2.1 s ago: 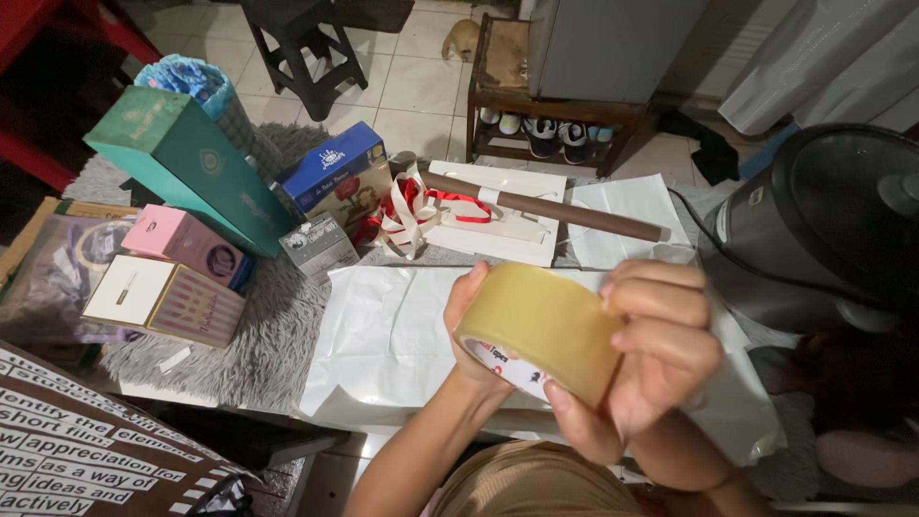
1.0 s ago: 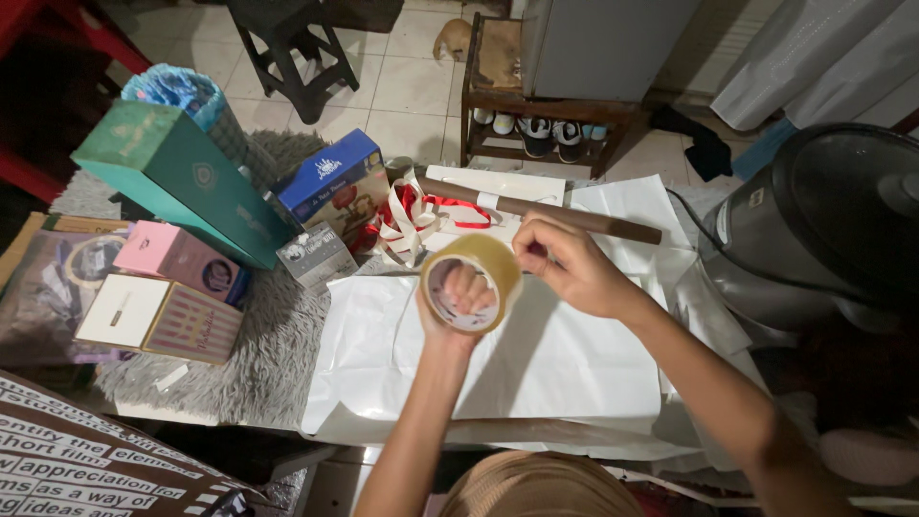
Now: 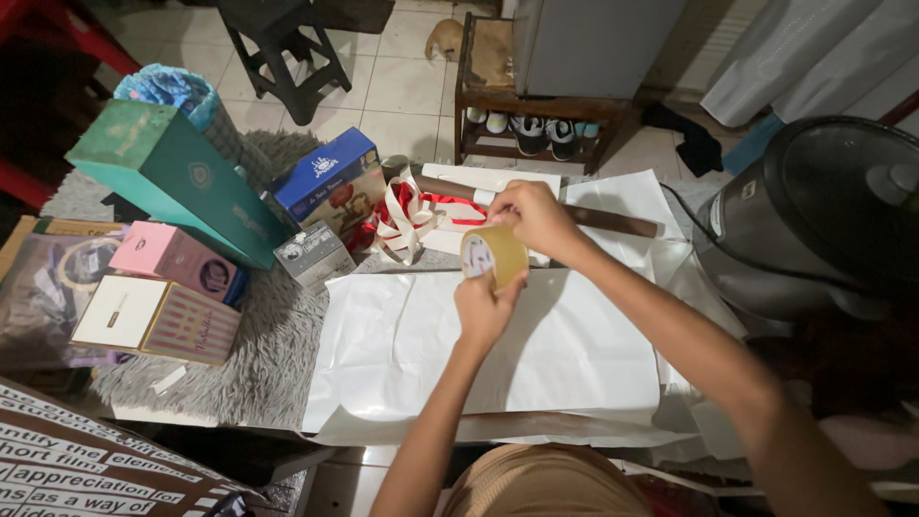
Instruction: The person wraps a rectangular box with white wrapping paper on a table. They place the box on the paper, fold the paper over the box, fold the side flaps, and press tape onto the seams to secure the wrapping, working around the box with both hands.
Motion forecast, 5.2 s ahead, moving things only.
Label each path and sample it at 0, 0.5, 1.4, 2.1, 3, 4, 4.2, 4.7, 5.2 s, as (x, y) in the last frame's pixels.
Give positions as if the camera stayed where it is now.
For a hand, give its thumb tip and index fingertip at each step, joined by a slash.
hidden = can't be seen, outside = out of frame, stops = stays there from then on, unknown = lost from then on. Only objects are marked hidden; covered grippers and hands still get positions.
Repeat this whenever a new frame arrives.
roll of clear packing tape: (494, 256) (506, 273) (494, 277) (503, 278) (541, 280) (515, 321) (512, 314) (518, 315) (511, 275)
white paper offcut: (689, 287) (689, 287) (689, 287) (689, 287) (704, 311) (735, 346) stops
left hand: (523, 276)/(508, 282) (521, 278)/(476, 239) (509, 269)/(462, 234) (524, 287)/(497, 190) (558, 315)/(522, 209) (529, 345)/(473, 231) (526, 344)/(474, 232) (535, 319)/(521, 267) (523, 289)/(513, 234)
right hand: (498, 217)/(493, 214) (503, 203)/(501, 195) (513, 192)/(509, 185) (497, 181)/(492, 100) (684, 313)/(700, 304) (521, 262)/(522, 263) (520, 273)/(527, 261) (516, 250)/(511, 236) (627, 310)/(635, 296)

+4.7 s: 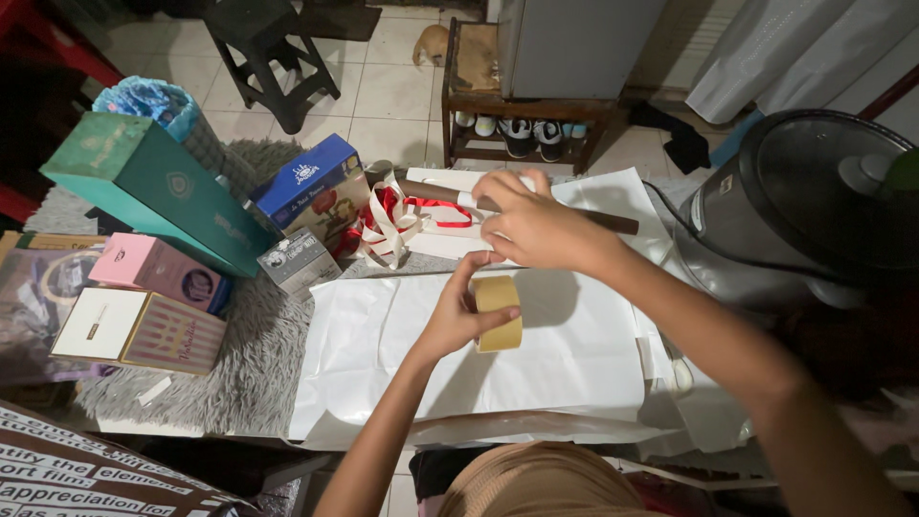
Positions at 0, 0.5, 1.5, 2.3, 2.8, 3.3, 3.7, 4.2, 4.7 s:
roll of clear packing tape: (497, 312) (489, 272) (487, 255) (495, 277) (492, 281) (496, 289) (502, 296) (480, 324) (373, 341)
white-handled scissors: (679, 371) (679, 371) (787, 385) (555, 255) (551, 255) (687, 303) hidden hidden hidden
left hand: (513, 315)/(499, 265) (500, 286)/(489, 232) (496, 269)/(498, 222) (503, 287)/(512, 244) (500, 291)/(508, 242) (501, 297)/(505, 226) (510, 305)/(522, 236) (480, 338)/(501, 271) (323, 356)/(333, 299)
right hand: (492, 247)/(487, 234) (609, 306)/(616, 292) (801, 384)/(844, 350) (579, 306)/(554, 240) (572, 299)/(556, 243) (664, 328)/(691, 300) (673, 335)/(689, 321) (499, 265)/(511, 255) (492, 291)/(483, 230)

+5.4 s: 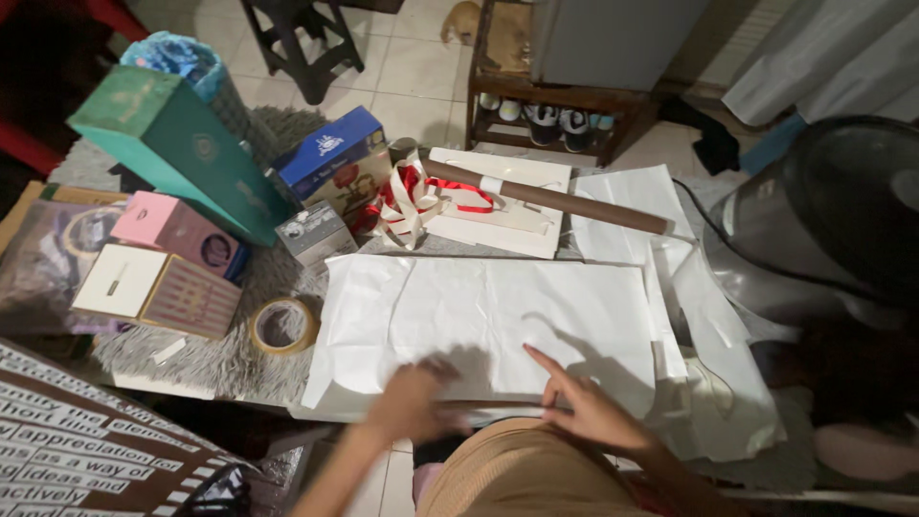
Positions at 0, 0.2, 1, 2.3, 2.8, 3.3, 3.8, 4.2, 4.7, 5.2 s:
left hand: (450, 425)/(448, 378) (484, 381)/(474, 362) (478, 334)/(475, 324) (484, 332)/(478, 326) (485, 335)/(475, 335) (486, 334)/(473, 337) (486, 335)/(473, 339) (483, 341)/(474, 340) (524, 383)/(498, 321) (514, 369)/(490, 320)
right hand: (541, 415)/(532, 347) (550, 375)/(539, 315) (530, 344)/(521, 288) (512, 326)/(517, 323) (511, 323)/(518, 317) (504, 332)/(514, 316) (502, 328)/(526, 287) (470, 386)/(492, 337) (488, 386)/(506, 326) (515, 361)/(528, 320)

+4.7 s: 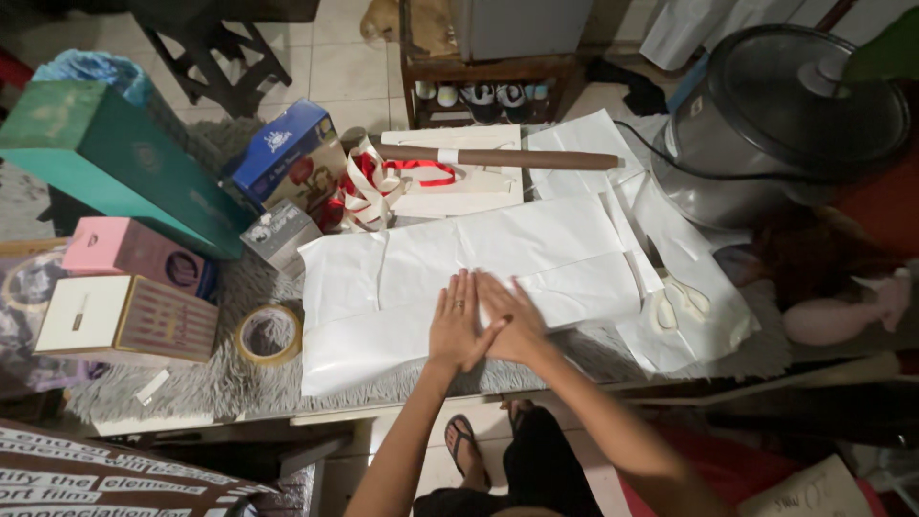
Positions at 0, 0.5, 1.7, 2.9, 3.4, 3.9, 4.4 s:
white wrapping paper sheet: (471, 280) (472, 287) (662, 167) (542, 279) (515, 157) (501, 210) (516, 198)
orange rectangular flower box: hidden hidden (660, 191) (617, 153) (508, 212) (541, 249) (536, 238)
left hand: (507, 322)/(470, 273) (495, 314)/(463, 275) (502, 237)/(452, 154) (399, 228)/(270, 130) (406, 288)/(333, 244) (448, 299)/(400, 268) (451, 288)/(422, 252)
right hand: (474, 338)/(479, 277) (494, 308)/(499, 268) (593, 258)/(595, 235) (612, 115)/(612, 122) (550, 251)/(562, 208) (569, 296)/(544, 221) (503, 355)/(507, 275)

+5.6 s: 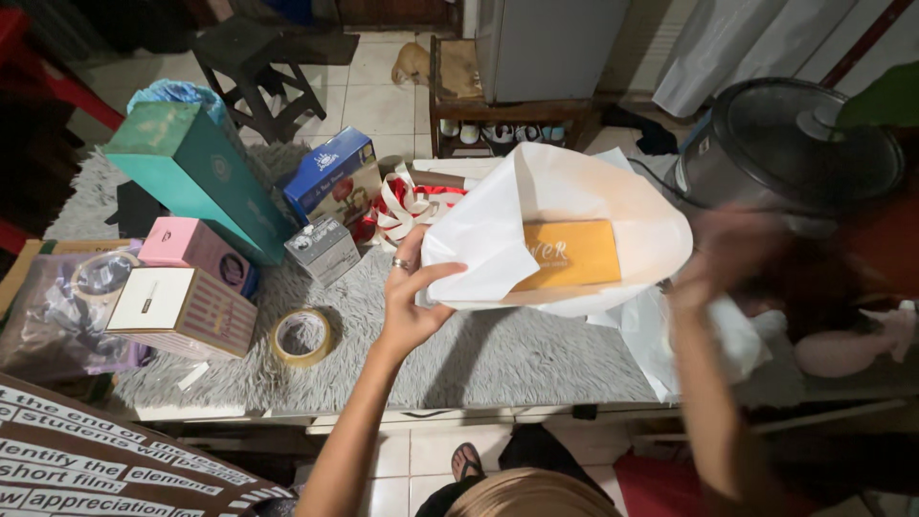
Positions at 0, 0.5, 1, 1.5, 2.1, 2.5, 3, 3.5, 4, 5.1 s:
white wrapping paper sheet: (538, 215) (512, 227) (507, 237) (499, 227) (516, 216) (521, 216) (529, 236) (533, 233) (524, 207) (506, 202)
orange rectangular flower box: (563, 256) (537, 261) (516, 234) (525, 255) (546, 246) (547, 250) (565, 266) (565, 260) (579, 231) (582, 211)
left hand: (467, 297)/(463, 269) (454, 301)/(454, 277) (457, 294)/(450, 277) (441, 291)/(439, 286) (419, 296)/(446, 266) (457, 287)/(449, 266) (436, 250)/(470, 237) (435, 269)/(459, 261) (424, 283)/(388, 264) (435, 262)/(430, 262)
right hand: (651, 277)/(672, 244) (560, 289)/(570, 256) (583, 280)/(565, 237) (560, 291)/(551, 250) (472, 338)/(490, 323) (491, 330)/(506, 318) (472, 305)/(480, 292) (473, 296)/(484, 288) (473, 245)/(489, 242) (486, 239)/(479, 232)

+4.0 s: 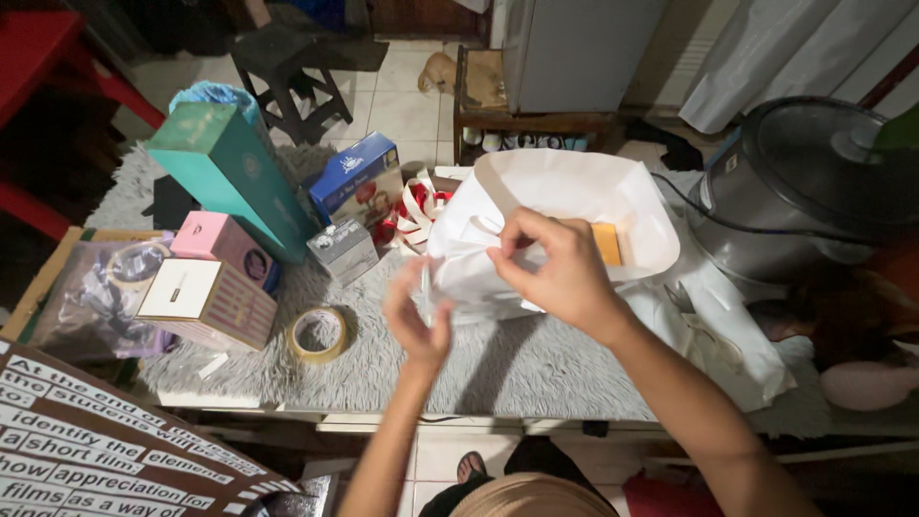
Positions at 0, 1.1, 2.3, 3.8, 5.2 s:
white wrapping paper sheet: (546, 215) (528, 210) (535, 209) (511, 242) (509, 232)
orange rectangular flower box: (600, 241) (604, 222) (595, 223) hidden hidden
left hand: (444, 285)/(411, 265) (455, 266)/(450, 265) (449, 267)/(447, 268) (443, 264)/(445, 275) (445, 246)/(442, 239)
right hand: (494, 250)/(510, 248) (507, 245)/(501, 237) (467, 269)/(455, 252) (592, 248)/(569, 239) (575, 225)/(581, 218)

